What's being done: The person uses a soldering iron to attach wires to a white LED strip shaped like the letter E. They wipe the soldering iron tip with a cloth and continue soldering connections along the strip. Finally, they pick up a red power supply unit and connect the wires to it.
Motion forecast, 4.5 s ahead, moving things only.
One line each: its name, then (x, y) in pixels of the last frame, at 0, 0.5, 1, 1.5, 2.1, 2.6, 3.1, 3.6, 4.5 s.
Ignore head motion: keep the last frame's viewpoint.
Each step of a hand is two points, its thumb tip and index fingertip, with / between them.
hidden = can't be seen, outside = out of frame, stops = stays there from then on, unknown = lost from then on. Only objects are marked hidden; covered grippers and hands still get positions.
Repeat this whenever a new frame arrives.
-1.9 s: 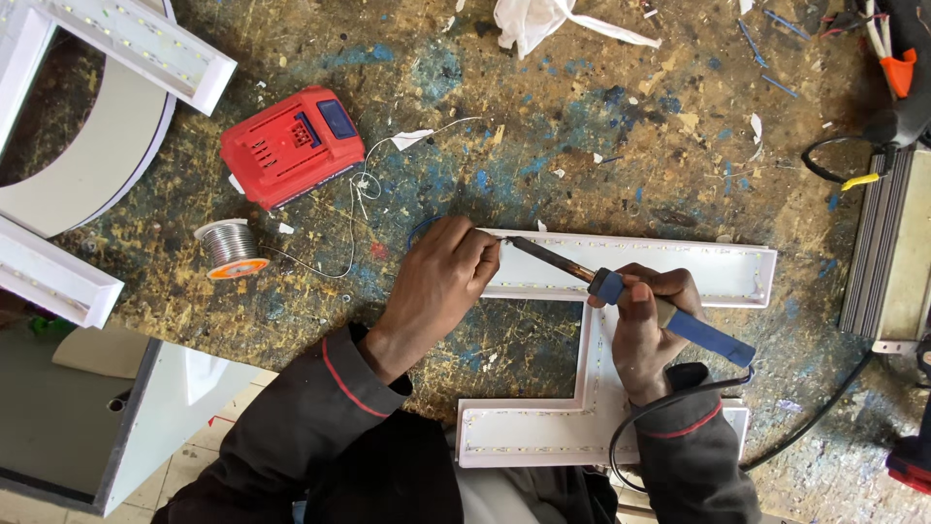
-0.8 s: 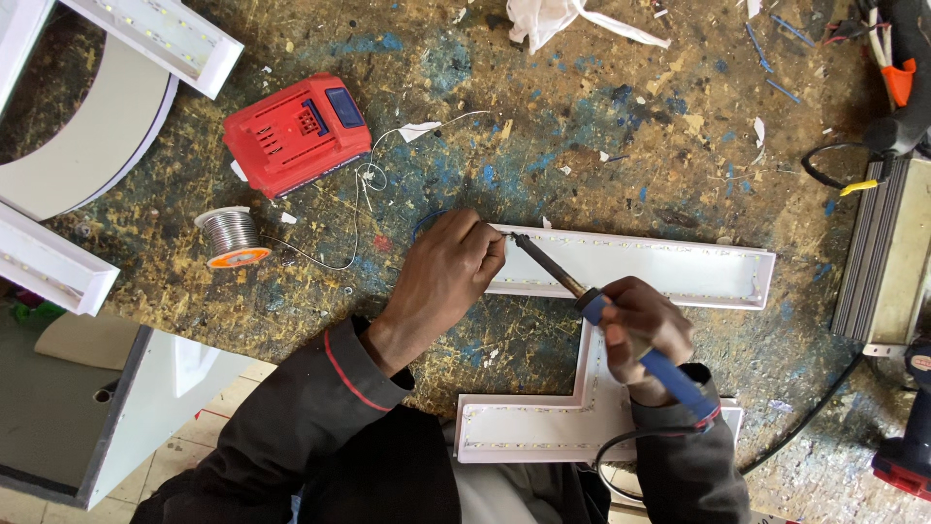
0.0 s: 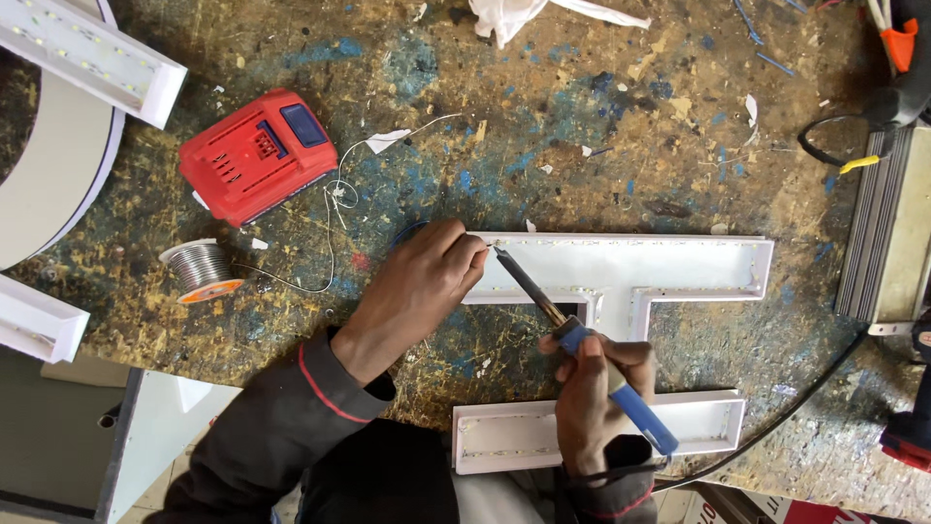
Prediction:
blue-handled soldering iron: (582, 346) (584, 343) (594, 344) (589, 329) (599, 335) (612, 333) (602, 334) (681, 340) (690, 305)
crumpled white cloth: (508, 13) (508, 13) (508, 13) (508, 13) (508, 13) (508, 13) (508, 13) (508, 13) (554, 108)
left hand: (482, 259)/(471, 264) (476, 258)/(469, 264) (475, 255)/(468, 262) (477, 258)/(471, 263) (479, 262)/(477, 258) (476, 265)/(470, 272) (479, 255)/(475, 266) (478, 213)/(464, 211) (534, 77)/(537, 77)
right hand: (595, 338)/(596, 355) (598, 338)/(601, 361) (605, 336)/(609, 348) (600, 320)/(608, 340) (607, 323)/(614, 343) (618, 314)/(615, 334) (611, 322)/(609, 338) (698, 336)/(697, 354) (719, 290)/(706, 304)

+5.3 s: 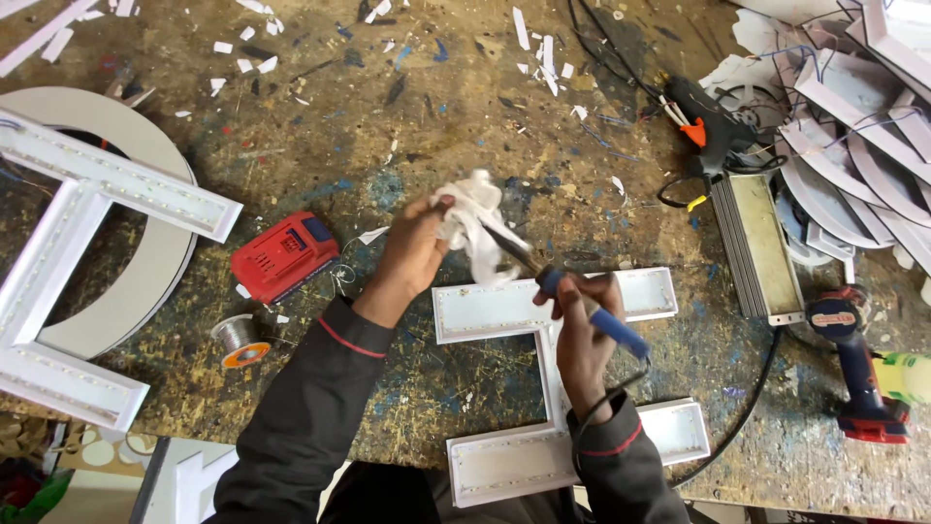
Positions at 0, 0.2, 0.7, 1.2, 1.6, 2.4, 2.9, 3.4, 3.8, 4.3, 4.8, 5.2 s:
blue-handled soldering iron: (561, 288) (545, 290) (554, 301) (607, 284) (571, 282) (549, 323) (547, 328) (544, 332) (541, 333) (538, 338) stops
crumpled white cloth: (474, 215) (481, 224) (429, 139) (378, 134) stops
silver solder wire strand: (340, 272) (340, 272) (381, 244) (419, 217) (340, 277) (347, 334) (347, 348) (345, 347) (349, 341) (349, 335) stops
left hand: (450, 198)/(454, 195) (456, 201)/(460, 199) (399, 134)/(403, 109) (418, 223)/(400, 210) (416, 255)/(420, 256) (450, 292)/(441, 302) stops
right hand: (567, 280)/(573, 293) (541, 295)/(552, 295) (556, 314)/(559, 306) (613, 276)/(616, 282) (575, 270)/(578, 278) (548, 315)/(563, 325) (548, 317)/(559, 328) (542, 325)/(555, 332) (544, 328)/(553, 334) (540, 338)/(546, 341) (543, 345)/(538, 354) (542, 345)/(538, 358)

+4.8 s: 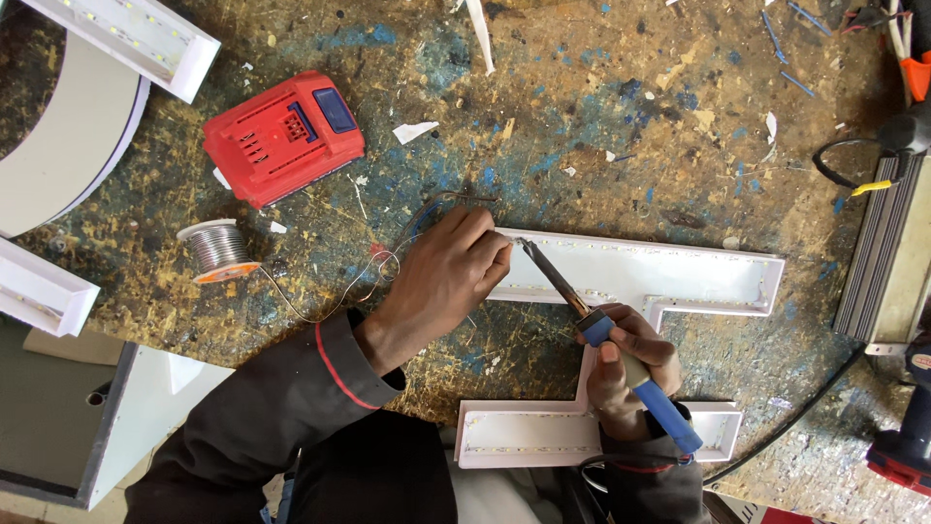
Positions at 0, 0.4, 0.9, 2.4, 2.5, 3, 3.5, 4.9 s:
blue-handled soldering iron: (605, 338) (605, 337) (608, 335) (631, 324) (637, 316) (640, 356) (614, 336) (612, 334)
silver solder wire strand: (370, 268) (371, 266) (372, 264) (367, 258) (364, 254) (374, 252) (380, 250) (380, 256)
left hand: (505, 244)/(492, 264) (505, 244)/(493, 262) (508, 245)/(492, 264) (493, 245)/(496, 247) (485, 244)/(491, 249) (506, 248)/(498, 249) stops
right hand: (611, 342)/(597, 344) (609, 342)/(595, 347) (615, 339)/(610, 337) (641, 310)/(640, 316) (651, 300)/(651, 298) (658, 351)/(649, 354) (625, 335)/(627, 338) (621, 333)/(624, 333)

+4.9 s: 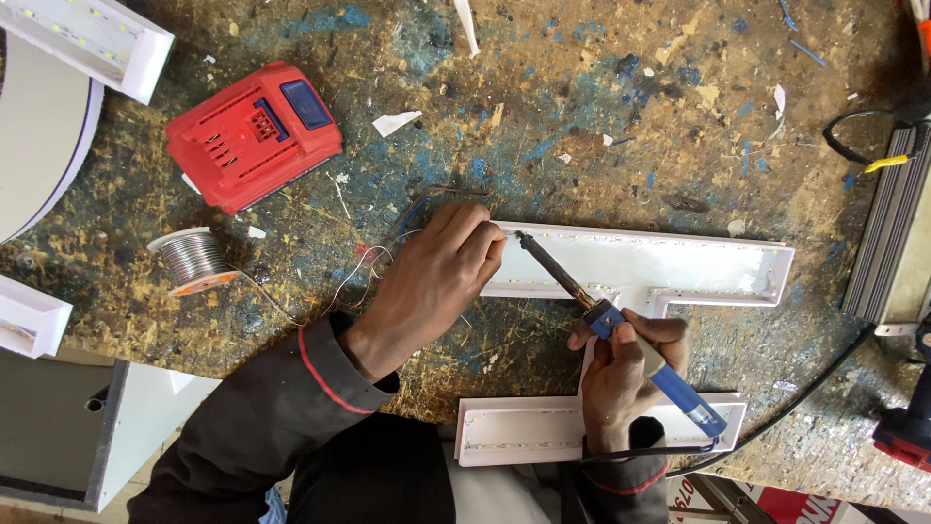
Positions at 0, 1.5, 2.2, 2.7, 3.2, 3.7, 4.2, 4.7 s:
blue-handled soldering iron: (614, 329) (616, 328) (634, 339) (644, 347) (612, 334) stops
right hand: (623, 328)/(626, 328) (628, 326)/(629, 327) (649, 344)/(639, 342) (654, 362)/(668, 358) (620, 347)/(635, 353) stops

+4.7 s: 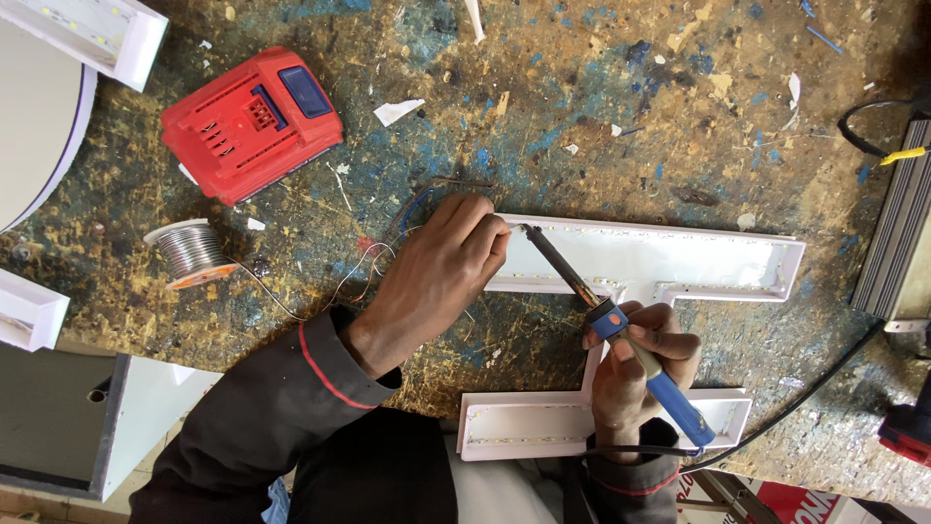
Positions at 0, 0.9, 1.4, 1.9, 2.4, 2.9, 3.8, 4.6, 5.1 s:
blue-handled soldering iron: (614, 329) (627, 334) (617, 326) (618, 327) (621, 327) (618, 327) (618, 325) (698, 335) (679, 307)
silver solder wire strand: (371, 252) (370, 254) (372, 252) (371, 252) (371, 253) (371, 252) (374, 252) (283, 112) (351, 188)
left hand: (503, 238)/(494, 244) (501, 236)/(490, 245) (504, 235)/(490, 245) (504, 234)/(492, 245) (505, 234)/(494, 242) (507, 235)/(500, 244) (506, 235)/(499, 239) (418, 55)/(413, 93) (487, 203)/(482, 181)
right hand: (627, 344)/(638, 347) (636, 345)/(655, 355) (626, 338)/(643, 342) (630, 340)/(645, 344) (628, 339)/(645, 345) (618, 338)/(636, 336) (622, 338)/(635, 335) (740, 328)/(733, 335) (714, 289)/(693, 309)

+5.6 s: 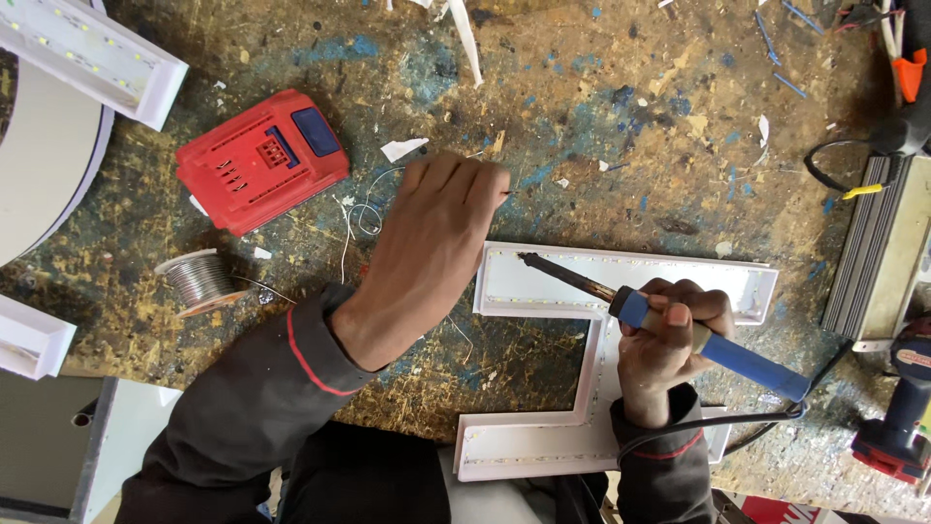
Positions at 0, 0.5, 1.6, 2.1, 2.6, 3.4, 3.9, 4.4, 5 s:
blue-handled soldering iron: (649, 316) (647, 316) (647, 317) (641, 317) (646, 320) (648, 321) (648, 321) (640, 329) (634, 335)
left hand: (478, 199)/(499, 200) (501, 253)/(519, 229) (507, 263)/(509, 248) (514, 262)/(510, 247) (510, 261)/(504, 251) (513, 264)/(507, 250) (504, 259)/(497, 257) (505, 266)/(500, 259) (507, 271)/(504, 265)
right hand: (678, 301)/(662, 318) (674, 299)/(660, 317) (671, 296)/(656, 313) (663, 297)/(647, 313) (666, 301)/(653, 315) (668, 299)/(660, 319) (664, 303)/(655, 320) (660, 317)/(648, 327) (650, 332)/(641, 330)

